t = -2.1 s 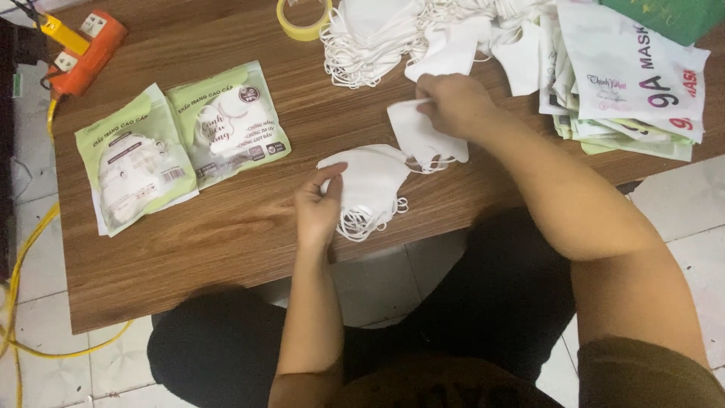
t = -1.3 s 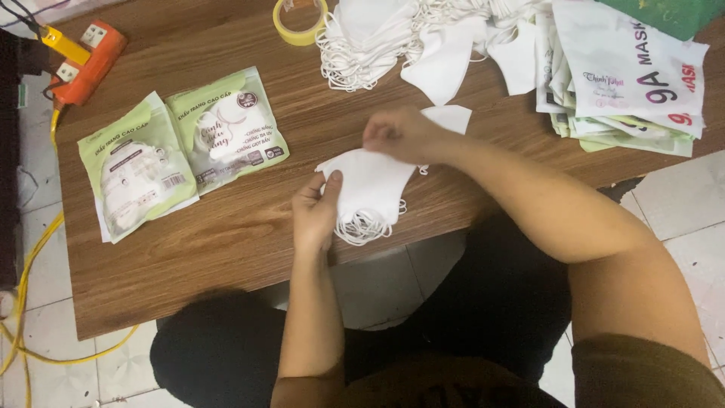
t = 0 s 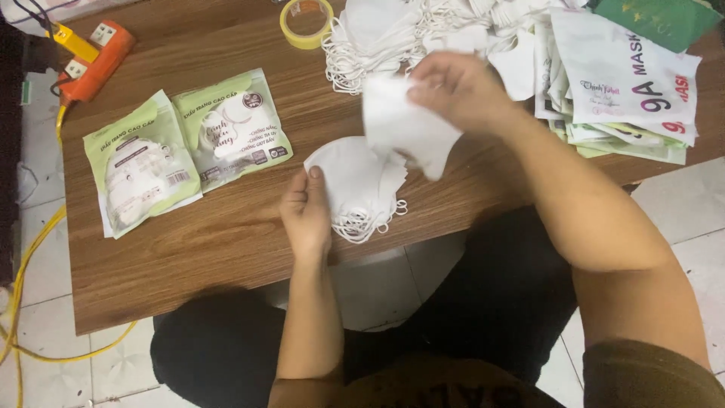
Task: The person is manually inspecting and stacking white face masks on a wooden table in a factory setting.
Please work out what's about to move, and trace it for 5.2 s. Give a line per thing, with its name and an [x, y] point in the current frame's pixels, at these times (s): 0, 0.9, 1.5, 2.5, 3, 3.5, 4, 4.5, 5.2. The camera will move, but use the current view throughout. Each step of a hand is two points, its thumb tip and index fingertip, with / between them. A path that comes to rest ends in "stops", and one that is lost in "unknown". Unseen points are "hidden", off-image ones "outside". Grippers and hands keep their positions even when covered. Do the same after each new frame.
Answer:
stack of white face masks: [353, 184] [368, 190] [339, 176] [352, 182] [369, 185] [344, 178] [281, 184] [329, 184] [362, 185]
pile of white face masks: hidden hidden [373, 197] [373, 197] [373, 197] [373, 197] [360, 189] [441, 114] [438, 115]
white face mask: [408, 122] [376, 183] [336, 169] [350, 176] hidden hidden hidden hidden hidden
white face mask: [451, 48] [451, 48] [443, 71] [409, 92] [367, 176] [337, 171] hidden hidden hidden
left hand: [314, 174]/[325, 166] [321, 173]/[339, 170] [294, 173]/[304, 160] [316, 173]/[322, 161] [326, 172]/[336, 163] [308, 168]/[314, 158] [252, 176]/[258, 166] [289, 173]/[293, 164] [332, 174]/[337, 167]
right hand: [416, 94]/[412, 85] [371, 155]/[368, 149] [449, 68]/[451, 64] [428, 69]/[426, 64] [372, 153]/[365, 147] [357, 142]/[356, 139] [360, 213]/[343, 198] [435, 135]/[419, 114] [449, 67]/[451, 54]

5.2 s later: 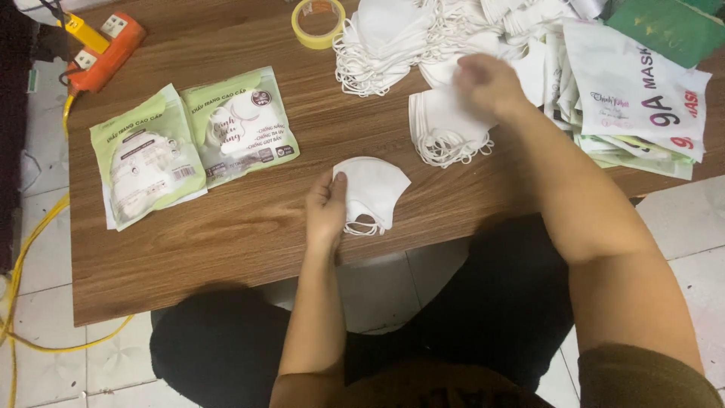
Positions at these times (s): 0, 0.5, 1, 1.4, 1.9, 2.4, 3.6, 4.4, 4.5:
white face mask: [447, 116] [447, 116] [447, 116] [445, 114] [441, 109] [389, 188] [374, 185] hidden hidden
white face mask: hidden hidden hidden hidden hidden [456, 112] [446, 115] [404, 169] [398, 176]
right hand: [461, 77]/[463, 65] [447, 114]/[460, 82] [451, 111]/[455, 89] [450, 109]/[461, 92] [441, 91]/[439, 82] [376, 172]/[376, 162] [453, 122]/[459, 82] [395, 147]/[392, 136] [389, 154]/[388, 144]

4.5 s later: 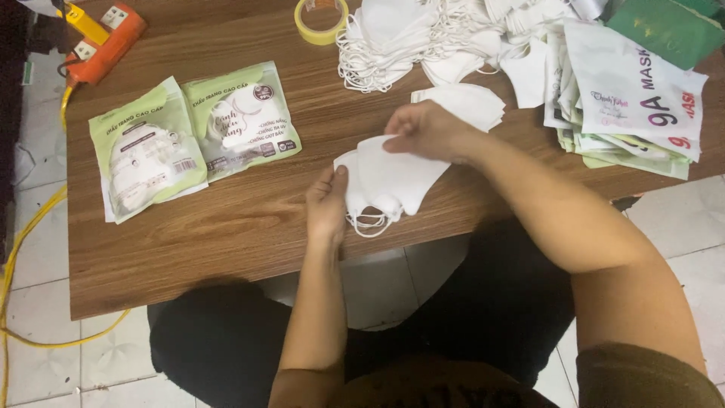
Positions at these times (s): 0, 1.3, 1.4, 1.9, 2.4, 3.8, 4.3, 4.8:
white face mask: [400, 172] [378, 182] [378, 182] [371, 180] hidden hidden hidden hidden
white face mask: hidden [447, 114] [447, 114] [443, 108] [384, 178] [377, 180] [373, 175] hidden
white face mask: hidden hidden hidden hidden [457, 110] [448, 112] [444, 114] [393, 166]
left hand: [340, 169]/[346, 161] [343, 173]/[348, 164] [343, 174]/[349, 165] [340, 172]/[344, 163] [337, 168]/[343, 161] [350, 182]/[350, 153] [349, 177]/[351, 161] [335, 163]/[351, 159]
right hand: [390, 150]/[389, 141] [449, 117]/[461, 88] [451, 117]/[461, 87] [451, 86]/[449, 79] [384, 156]/[383, 149] [459, 115]/[466, 84] [454, 94]/[454, 84] [400, 141]/[397, 130]

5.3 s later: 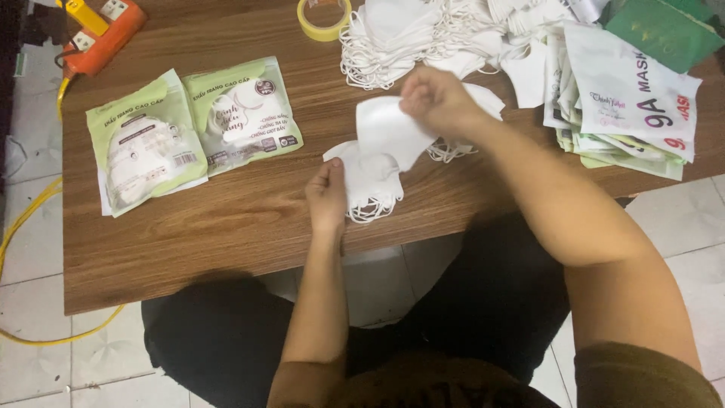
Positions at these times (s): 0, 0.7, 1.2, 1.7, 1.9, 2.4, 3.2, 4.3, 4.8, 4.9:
stack of white face masks: [365, 181] [373, 181] [367, 183] [371, 183] stops
white face mask: [392, 131] [381, 173] [370, 178] [374, 179] [374, 179] [374, 179] hidden hidden hidden hidden
white face mask: hidden hidden [449, 113] [449, 113] [449, 113] [449, 111] [389, 183] [378, 180] hidden hidden
white face mask: hidden hidden hidden hidden hidden hidden [457, 112] [449, 114] [407, 160] [396, 174]
left hand: [336, 164]/[344, 161] [344, 165]/[354, 157] [339, 170]/[348, 162] [341, 170]/[349, 164] [341, 170]/[350, 166] [342, 170]/[350, 163] [341, 170]/[351, 166] [347, 177]/[349, 160] stops
right hand: [405, 105]/[405, 95] [381, 146]/[378, 142] [456, 119]/[464, 85] [458, 113]/[465, 88] [462, 109]/[459, 93] [459, 99]/[460, 86] [385, 159]/[383, 151] [466, 116]/[469, 103] [403, 149]/[401, 136] [392, 160]/[391, 150]

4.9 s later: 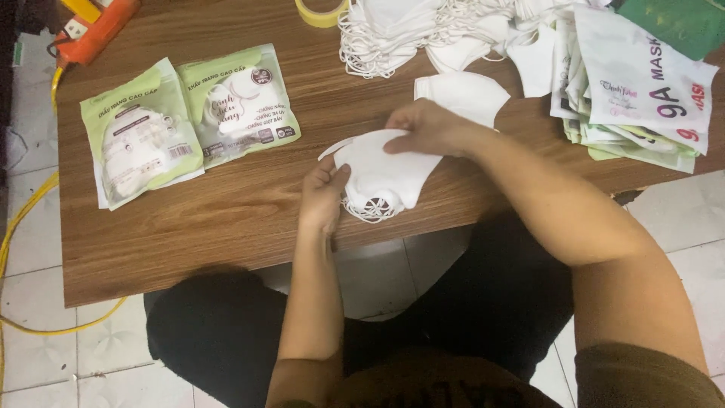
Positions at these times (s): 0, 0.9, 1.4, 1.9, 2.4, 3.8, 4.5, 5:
white face mask: [392, 165] [379, 173] [378, 173] hidden hidden hidden hidden hidden
white face mask: hidden [447, 99] [451, 95] [381, 167] [379, 173] [377, 170] hidden hidden
white face mask: hidden hidden hidden [454, 99] [454, 99] [421, 99] [375, 168] [377, 166]
right hand: [389, 151]/[387, 141] [464, 108]/[468, 69] [466, 77]/[467, 61] [385, 147]/[387, 141] [381, 156]/[382, 149] [436, 93]/[435, 75] [376, 159]/[387, 153] [449, 110]/[458, 82]

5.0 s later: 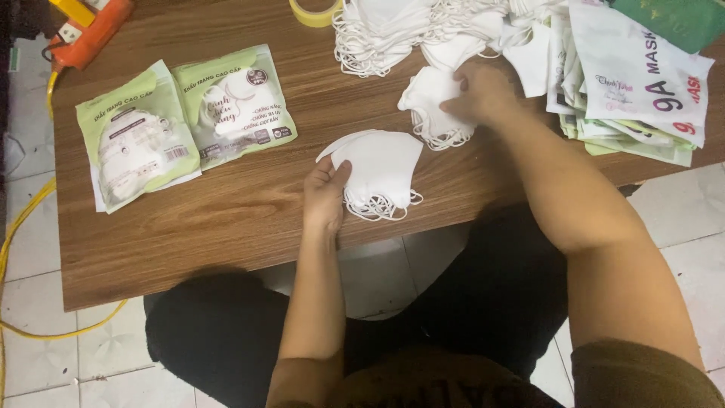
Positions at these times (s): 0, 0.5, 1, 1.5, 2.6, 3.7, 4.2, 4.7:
stack of white face masks: [374, 172] [375, 172] [375, 173] [374, 173] [378, 174] [372, 176] [376, 174] [303, 171]
white face mask: [442, 97] [441, 98] [442, 99] [428, 85] [383, 168] hidden hidden hidden
white face mask: hidden hidden hidden hidden [444, 100] [409, 133] [382, 170] hidden
left hand: [346, 166]/[348, 153] [347, 166]/[349, 153] [346, 167]/[348, 153] [345, 167]/[348, 153] [349, 168]/[350, 155] [347, 167]/[349, 153] [351, 164]/[344, 150] [297, 152]/[298, 131]
right hand: [449, 110]/[459, 81] [450, 113]/[459, 92] [454, 111]/[458, 94] [443, 81]/[442, 61] [416, 105]/[423, 104] [424, 118]/[415, 110] [384, 154]/[381, 147] [356, 163]/[367, 127]

